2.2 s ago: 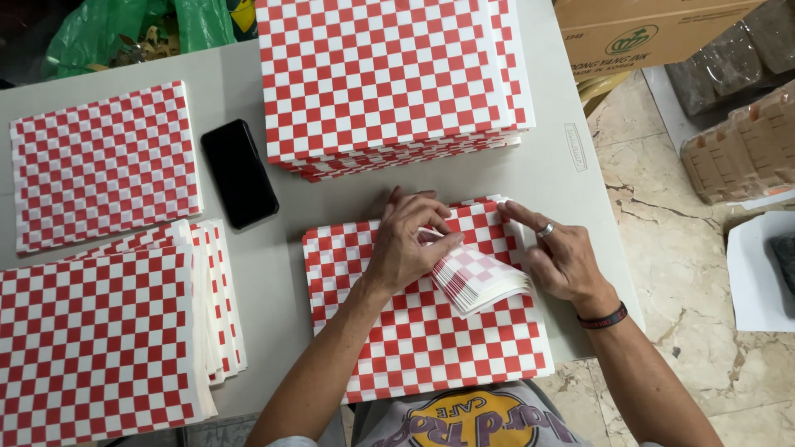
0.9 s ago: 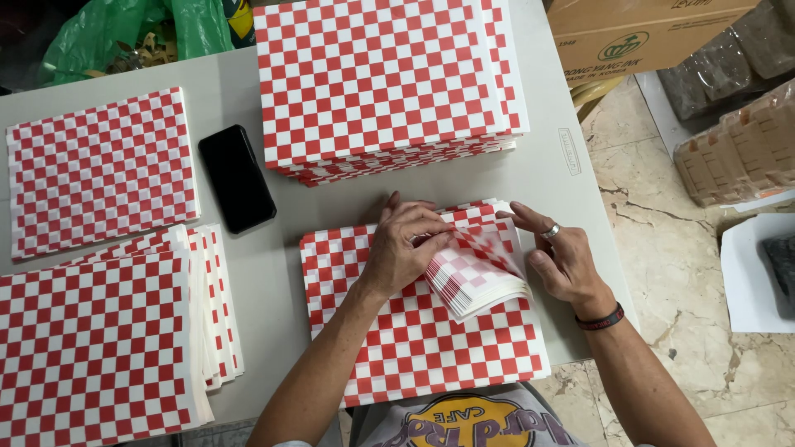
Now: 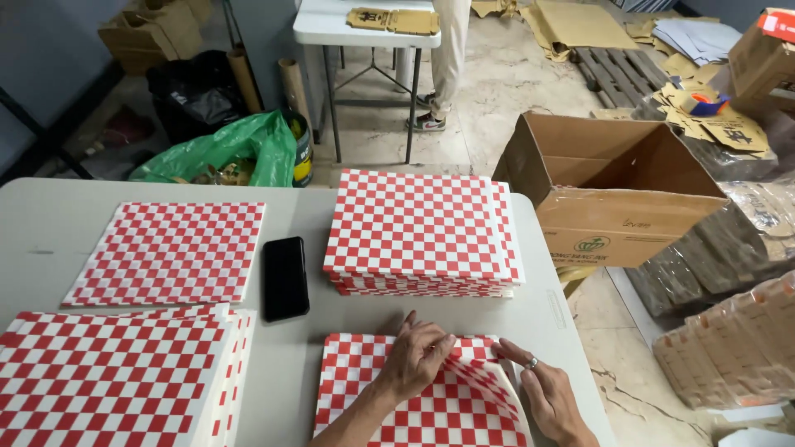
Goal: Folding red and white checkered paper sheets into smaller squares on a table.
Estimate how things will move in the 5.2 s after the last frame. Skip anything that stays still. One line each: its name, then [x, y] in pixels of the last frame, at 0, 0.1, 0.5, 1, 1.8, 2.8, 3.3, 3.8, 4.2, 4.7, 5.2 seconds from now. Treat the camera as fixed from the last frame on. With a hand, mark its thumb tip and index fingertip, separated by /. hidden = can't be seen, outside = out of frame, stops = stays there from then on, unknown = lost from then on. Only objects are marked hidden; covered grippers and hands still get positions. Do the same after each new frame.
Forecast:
red and white checkered paper sheets: [422, 407] [423, 408] [421, 405] [418, 391] [420, 391] [424, 423] [428, 415] stops
left hand: [449, 338]/[445, 359] [443, 336]/[445, 366] [459, 355]/[444, 365] [463, 357]/[448, 367] [461, 350]/[449, 365] [460, 353]/[446, 355] [460, 351]/[443, 364] [460, 350]/[443, 362] [457, 339]/[442, 361] [462, 352]/[443, 363] [462, 346]/[443, 363]
right hand: [525, 367]/[504, 340] [524, 369]/[504, 341] [520, 365]/[499, 342] [514, 361]/[497, 342] [515, 372]/[493, 348] [521, 371]/[499, 338] [523, 365]/[500, 334] [526, 400]/[508, 339] [534, 368]/[512, 331] [519, 391]/[497, 345] [530, 368]/[507, 334]

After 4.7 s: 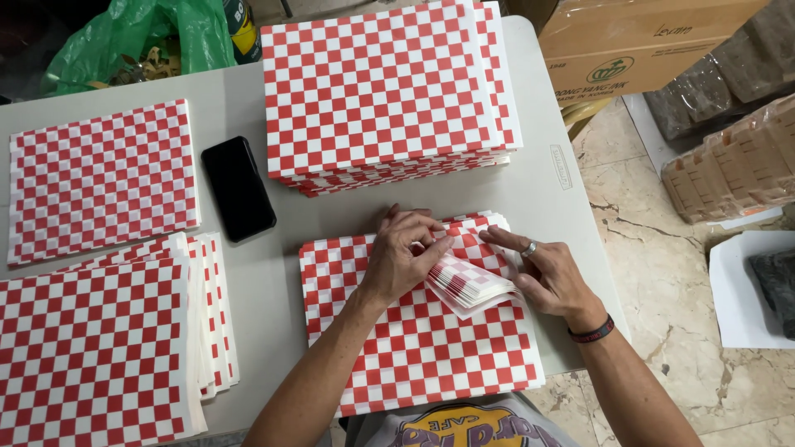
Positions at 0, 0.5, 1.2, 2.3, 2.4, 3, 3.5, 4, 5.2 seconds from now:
left hand: [451, 243]/[431, 257] [450, 238]/[430, 259] [446, 229]/[431, 255] [437, 222]/[430, 258] [437, 224]/[430, 259] [433, 225]/[439, 258] [433, 231]/[444, 250] [439, 257]/[454, 241] [444, 232]/[434, 254]
right hand: [516, 280]/[490, 230] [529, 251]/[502, 214] [533, 256]/[508, 212] [528, 248]/[499, 214] [529, 250]/[505, 212] [525, 245]/[499, 214] [530, 290]/[493, 244] [506, 269]/[484, 252] [523, 267]/[495, 217]

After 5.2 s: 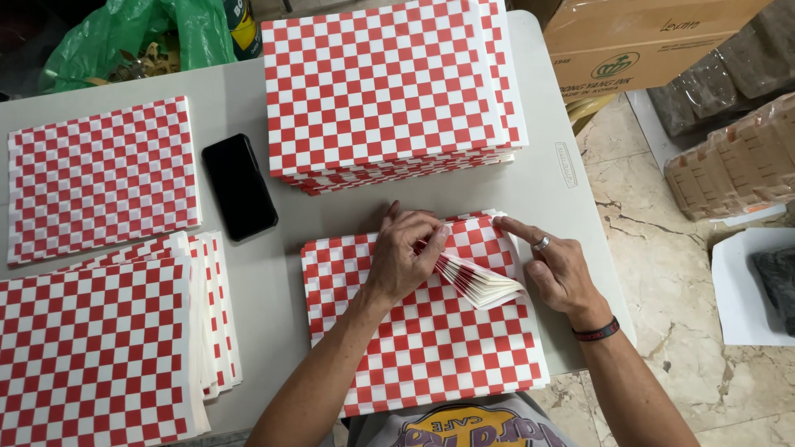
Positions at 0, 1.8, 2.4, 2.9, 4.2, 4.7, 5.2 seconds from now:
left hand: [447, 230]/[437, 252] [450, 231]/[447, 242] [449, 231]/[441, 253] [448, 233]/[439, 253] [448, 239]/[447, 247] [443, 255]/[453, 240] [443, 253]/[456, 240]
right hand: [528, 266]/[499, 215] outside [589, 236]/[542, 193] [556, 224]/[526, 190] [504, 255]/[495, 259] [499, 264]/[490, 240] [503, 256]/[482, 244]

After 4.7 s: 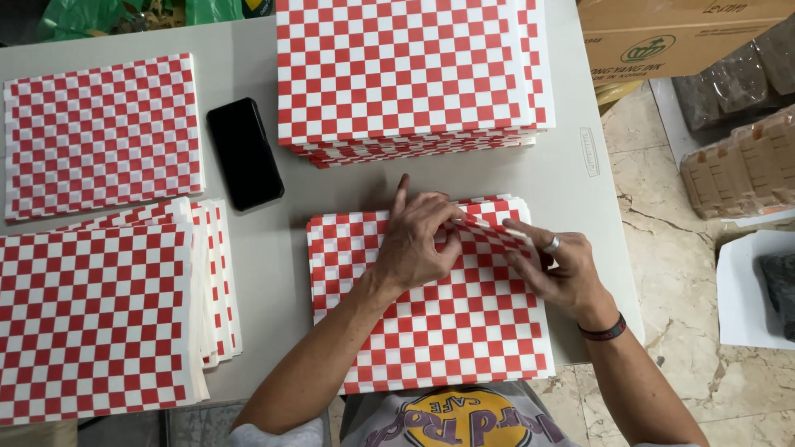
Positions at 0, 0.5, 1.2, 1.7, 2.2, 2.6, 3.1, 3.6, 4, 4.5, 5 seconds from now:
left hand: [452, 238]/[464, 223] [452, 236]/[467, 223] [448, 243]/[469, 227] [448, 242]/[472, 223] [454, 238]/[474, 227] [457, 235]/[474, 228] [457, 233]/[475, 230] [417, 250]/[421, 220] [294, 267]/[297, 232] [338, 303]/[339, 280] [337, 304]/[337, 286]
right hand: [510, 251]/[504, 226] [515, 243]/[495, 229] [523, 267]/[493, 247] [520, 263]/[494, 241] [521, 258]/[496, 238] [541, 262]/[503, 231] [525, 259]/[494, 239] [512, 245]/[502, 243] [517, 241]/[514, 252] [512, 247]/[541, 266] [512, 250]/[509, 252]

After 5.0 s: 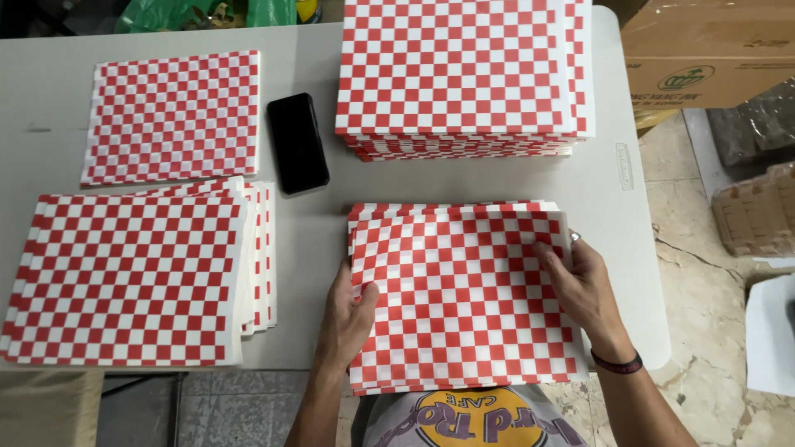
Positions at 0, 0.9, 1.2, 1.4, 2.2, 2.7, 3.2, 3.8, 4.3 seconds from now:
left hand: [374, 281]/[374, 267] [380, 281]/[373, 262] [377, 281]/[369, 267] [380, 273]/[356, 240] [484, 222]/[484, 241] [501, 222]/[478, 241] [501, 224]/[478, 240] [499, 225]/[475, 243] [494, 219]/[483, 217]
right hand: [543, 249]/[538, 252] [548, 256]/[550, 269] [547, 253]/[547, 262] [544, 258]/[536, 249] [622, 249]/[572, 219] [567, 245]/[534, 214] [615, 247]/[584, 198] [567, 243]/[542, 207] [590, 235]/[566, 194]

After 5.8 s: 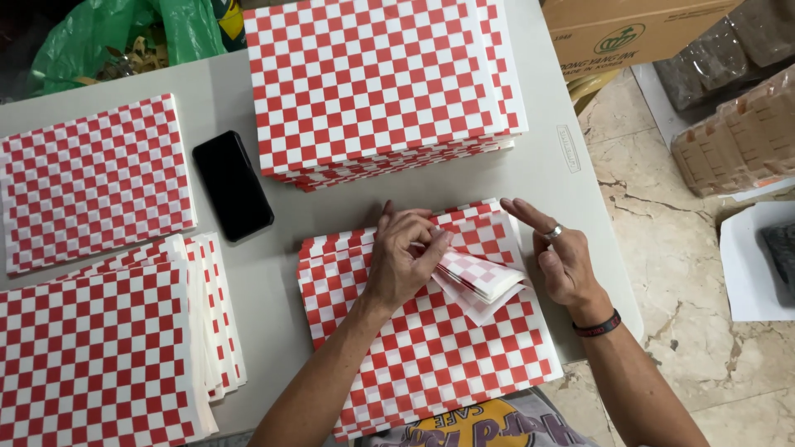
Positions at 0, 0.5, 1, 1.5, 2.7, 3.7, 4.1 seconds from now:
left hand: [450, 239]/[430, 253] [449, 233]/[430, 255] [436, 224]/[433, 252] [450, 236]/[428, 253] [447, 230]/[428, 255] [448, 234]/[426, 253] [452, 238]/[429, 251]
right hand: [546, 255]/[518, 200] [525, 250]/[495, 206] [536, 243]/[506, 201] [534, 261]/[499, 207] [536, 242]/[510, 202] [520, 251]/[493, 207] [512, 243]/[500, 223]

